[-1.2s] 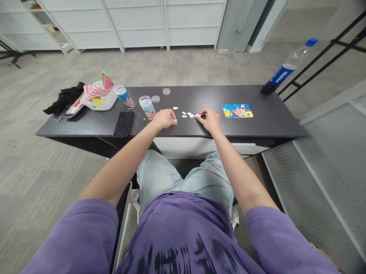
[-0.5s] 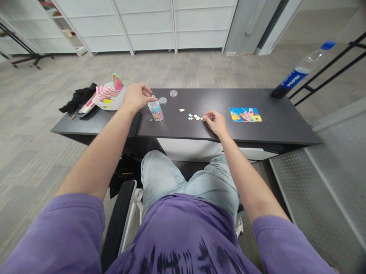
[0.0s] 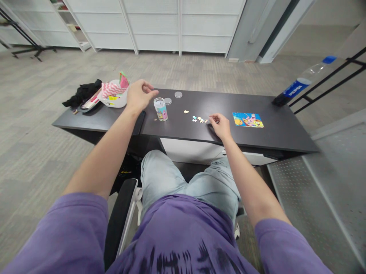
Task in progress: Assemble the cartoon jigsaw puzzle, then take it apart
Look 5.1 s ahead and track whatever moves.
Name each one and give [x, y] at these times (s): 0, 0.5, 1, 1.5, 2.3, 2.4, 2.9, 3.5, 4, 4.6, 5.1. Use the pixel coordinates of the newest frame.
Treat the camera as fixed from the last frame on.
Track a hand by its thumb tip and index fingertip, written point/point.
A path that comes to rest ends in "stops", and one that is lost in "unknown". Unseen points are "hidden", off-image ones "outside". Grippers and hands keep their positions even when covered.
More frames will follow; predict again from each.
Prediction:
small jigsaw piece: [209, 118] [166, 95] hidden hidden hidden hidden hidden hidden hidden hidden hidden
white and blue jigsaw piece: hidden hidden [194, 120] [194, 120] [194, 120] [194, 120] [194, 121] [163, 97] hidden hidden hidden
pink jigsaw piece: hidden hidden hidden hidden [202, 122] [202, 122] [202, 122] [203, 122] [205, 120] [181, 100] [161, 95]
left hand: [155, 94]/[152, 92] [161, 118]/[159, 122] [162, 121]/[161, 124] [195, 119]/[194, 116] [195, 117]/[192, 115] [195, 120]/[192, 118] [196, 123]/[193, 121] [161, 100]/[159, 96] [158, 96]/[153, 92] [154, 108]/[155, 113] [156, 108]/[157, 116]
right hand: [206, 115]/[208, 118] [164, 96]/[164, 95] [193, 98]/[193, 99] [204, 120]/[207, 120] [202, 121]/[204, 120] [202, 121]/[204, 121] [201, 122]/[204, 123] [199, 121]/[203, 122] [202, 118]/[204, 120] [177, 99]/[181, 99] [159, 96]/[161, 95]

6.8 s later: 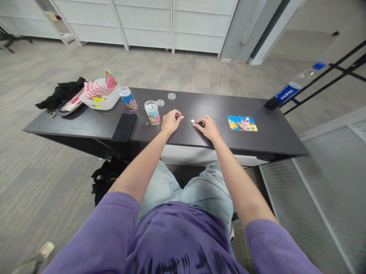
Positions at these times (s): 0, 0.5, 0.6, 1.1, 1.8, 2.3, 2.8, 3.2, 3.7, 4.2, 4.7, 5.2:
blue cartoon jigsaw puzzle: [242, 123] [242, 123] [242, 123] [242, 123] [242, 123] [242, 123] [242, 123] [242, 123] [240, 122] [191, 123] stops
pale yellow jigsaw piece: [182, 117] [182, 117] [183, 116] [183, 116] [183, 115] [157, 96] [150, 99] hidden hidden hidden hidden hidden
whitish jigsaw piece: [193, 121] [193, 121] [193, 121] [193, 121] [193, 121] [178, 107] [153, 101] hidden hidden hidden hidden hidden
light blue jigsaw piece: [194, 125] [195, 126] [195, 128] [198, 129] [193, 122] [177, 107] [152, 101] hidden hidden hidden hidden hidden
left hand: [184, 117]/[180, 116] [185, 116]/[182, 115] [185, 116]/[182, 114] [185, 115]/[182, 114] [186, 115]/[184, 115] [155, 99]/[157, 98] [148, 101]/[150, 97] [158, 117]/[146, 99] unknown
right hand: [192, 124]/[194, 124] [192, 125]/[194, 126] [192, 126]/[195, 127] [195, 128]/[197, 129] [189, 121]/[192, 121] [173, 109]/[182, 108] [152, 102]/[156, 101] [181, 111]/[182, 113] [235, 128]/[238, 125] [202, 126]/[199, 122] [205, 122]/[206, 120] [204, 123]/[205, 121]

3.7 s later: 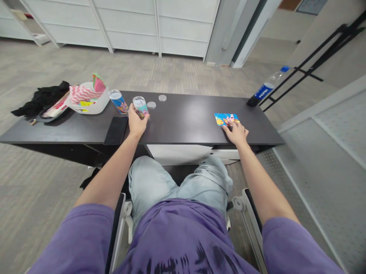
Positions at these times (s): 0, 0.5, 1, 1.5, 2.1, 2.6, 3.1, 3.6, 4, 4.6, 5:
blue cartoon jigsaw puzzle: [227, 119] [183, 122] [184, 123] [183, 123] [186, 123] [184, 123] [185, 122] [184, 123] [184, 123] [182, 122] [181, 121]
right hand: [223, 125]/[226, 122] [193, 125]/[191, 122] [196, 121]/[196, 120] [195, 122]/[196, 120] [188, 126]/[194, 119] [187, 129]/[191, 117] [188, 126]/[192, 118] [187, 124]/[189, 118] [185, 123]/[188, 118] [182, 125]/[185, 123] [180, 121]/[181, 120]

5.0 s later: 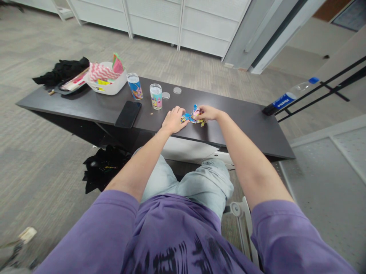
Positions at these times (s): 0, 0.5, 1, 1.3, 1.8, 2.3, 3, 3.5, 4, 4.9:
left hand: [187, 121]/[185, 113] [188, 121]/[185, 105] [186, 118]/[185, 115] [185, 115]/[183, 114] [184, 114]/[183, 113] [183, 113]/[182, 114] [186, 120]/[184, 115] [180, 114]/[183, 109] [178, 123]/[176, 118] [175, 116]/[177, 111]
right hand: [191, 117]/[192, 115] [185, 113]/[186, 111] [186, 113]/[186, 108] [186, 111]/[187, 108] [184, 112]/[187, 112] [184, 110]/[186, 112] [196, 125]/[200, 117] [199, 123]/[202, 122] stops

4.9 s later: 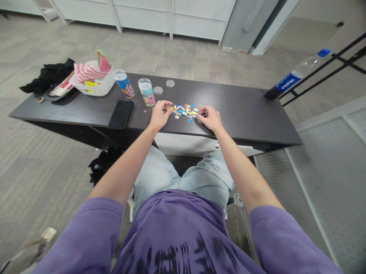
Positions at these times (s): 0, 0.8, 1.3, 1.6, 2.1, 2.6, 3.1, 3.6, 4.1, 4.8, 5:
blue cartoon jigsaw puzzle: [184, 111] [186, 111] [188, 111] [190, 112] [192, 111] [191, 111] [191, 112] [190, 113] stops
left hand: [170, 111]/[172, 105] [177, 115]/[178, 107] [179, 108]/[182, 107] [193, 120]/[187, 103] [192, 114]/[191, 106] [189, 116]/[187, 105] [188, 118]/[186, 109] [189, 115]/[187, 111] [184, 109]/[188, 107] [184, 115]/[182, 109] [184, 114]/[183, 108]
right hand: [195, 116]/[197, 114] [196, 116]/[195, 112] [193, 113]/[197, 113] [197, 106]/[199, 109] stops

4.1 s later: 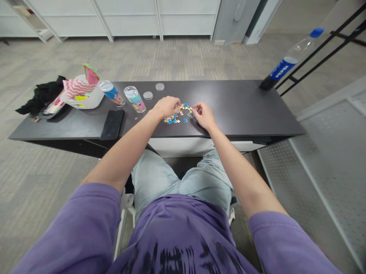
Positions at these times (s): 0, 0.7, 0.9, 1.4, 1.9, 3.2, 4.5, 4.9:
left hand: [176, 111]/[180, 108] [177, 117]/[175, 111] [177, 116]/[175, 110] [173, 109]/[174, 105] [181, 115]/[178, 109] [180, 113]/[177, 111] [186, 113]/[188, 108] [177, 108]/[180, 106]

